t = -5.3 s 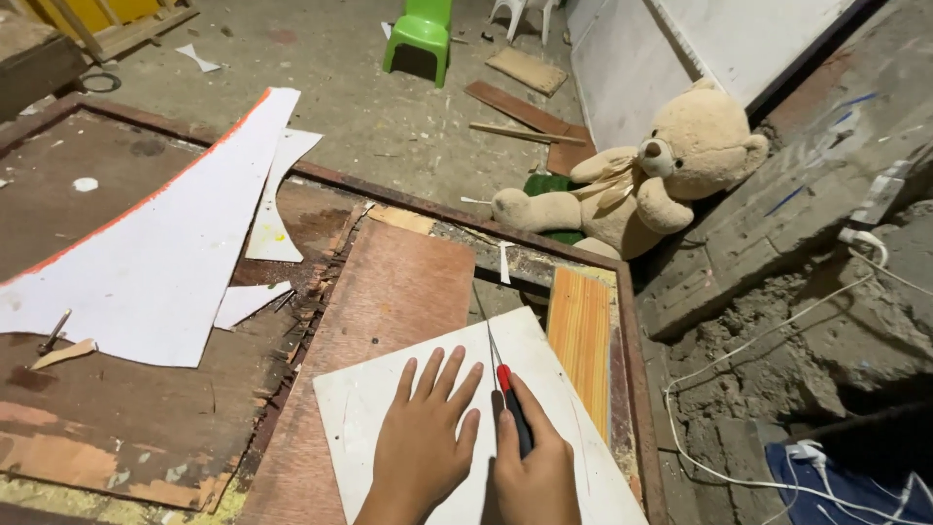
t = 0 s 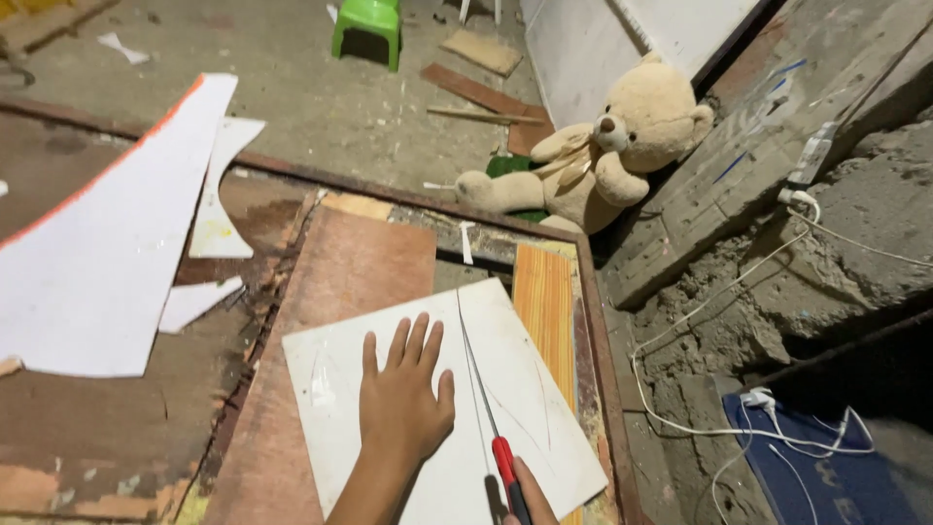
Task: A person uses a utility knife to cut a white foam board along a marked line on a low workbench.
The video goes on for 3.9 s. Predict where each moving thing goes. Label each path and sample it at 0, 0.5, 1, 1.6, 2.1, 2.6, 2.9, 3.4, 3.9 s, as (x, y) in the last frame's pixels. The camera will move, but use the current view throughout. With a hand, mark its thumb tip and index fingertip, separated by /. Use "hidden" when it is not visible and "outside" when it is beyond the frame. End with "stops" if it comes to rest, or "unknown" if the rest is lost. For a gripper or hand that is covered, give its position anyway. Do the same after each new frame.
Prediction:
knife with red and black handle: hidden (505, 447) (499, 451) (506, 447) (512, 451) (509, 450) (492, 403) (486, 384) (482, 381)

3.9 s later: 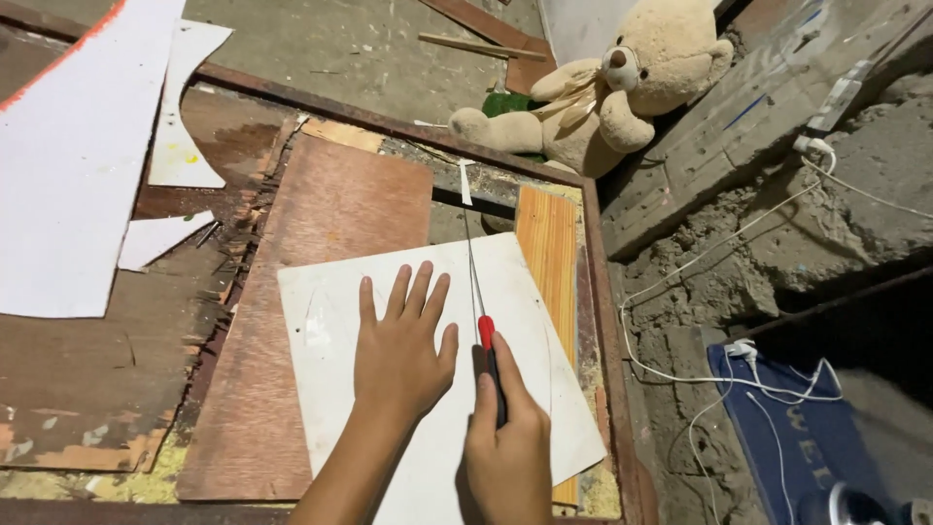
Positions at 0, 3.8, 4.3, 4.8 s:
knife with red and black handle: (485, 330) (509, 456) stops
right hand: (488, 382)/(497, 333) (514, 523)/(524, 469) unknown

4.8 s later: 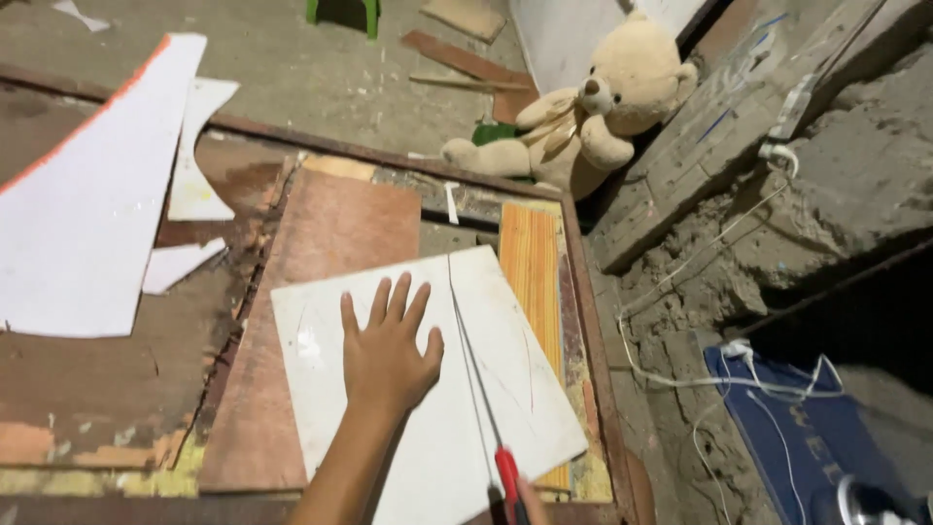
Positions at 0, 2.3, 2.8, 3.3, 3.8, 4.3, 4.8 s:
knife with red and black handle: (506, 467) (485, 418) (473, 373) (477, 428) (489, 382) (464, 357) (477, 364)
white rectangular board with marked lines: (423, 379) (425, 369) (426, 372) (422, 357) (438, 380) (421, 363) (420, 367)
right hand: (516, 500)/(515, 469) (479, 452)/(486, 404) (473, 423)/(483, 385) (467, 427)/(477, 408) (492, 425)/(496, 383) (464, 398)/(470, 358) (489, 416)/(493, 376)

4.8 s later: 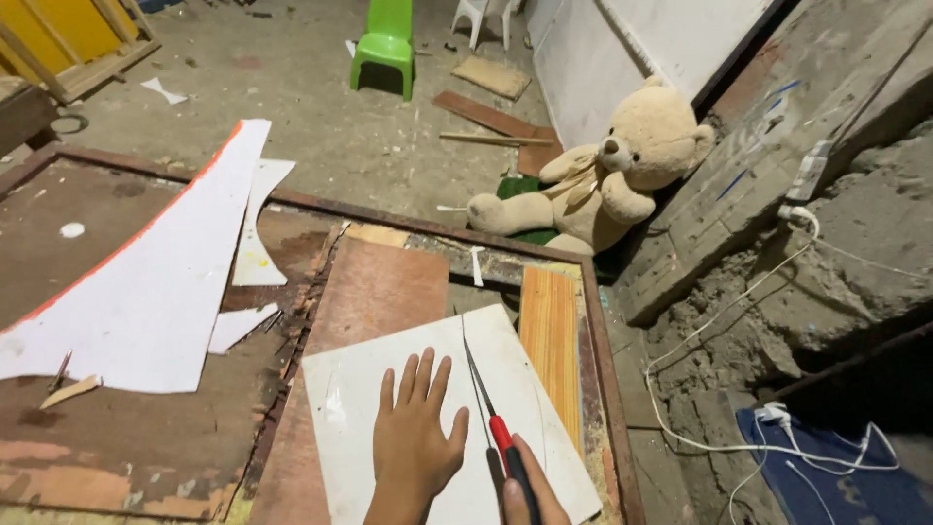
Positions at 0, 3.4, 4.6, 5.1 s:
knife with red and black handle: (499, 432) (517, 484) (519, 465) (480, 385)
right hand: (509, 484)/(513, 443) (516, 514)/(521, 475) (530, 496)/(520, 458) (487, 411)/(486, 380)

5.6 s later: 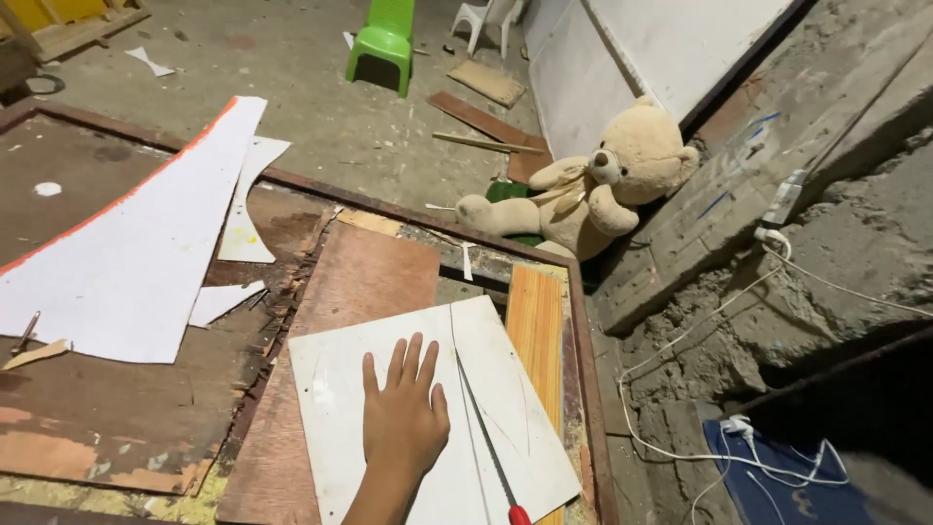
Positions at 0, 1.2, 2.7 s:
knife with red and black handle: (518, 513) hidden (468, 347)

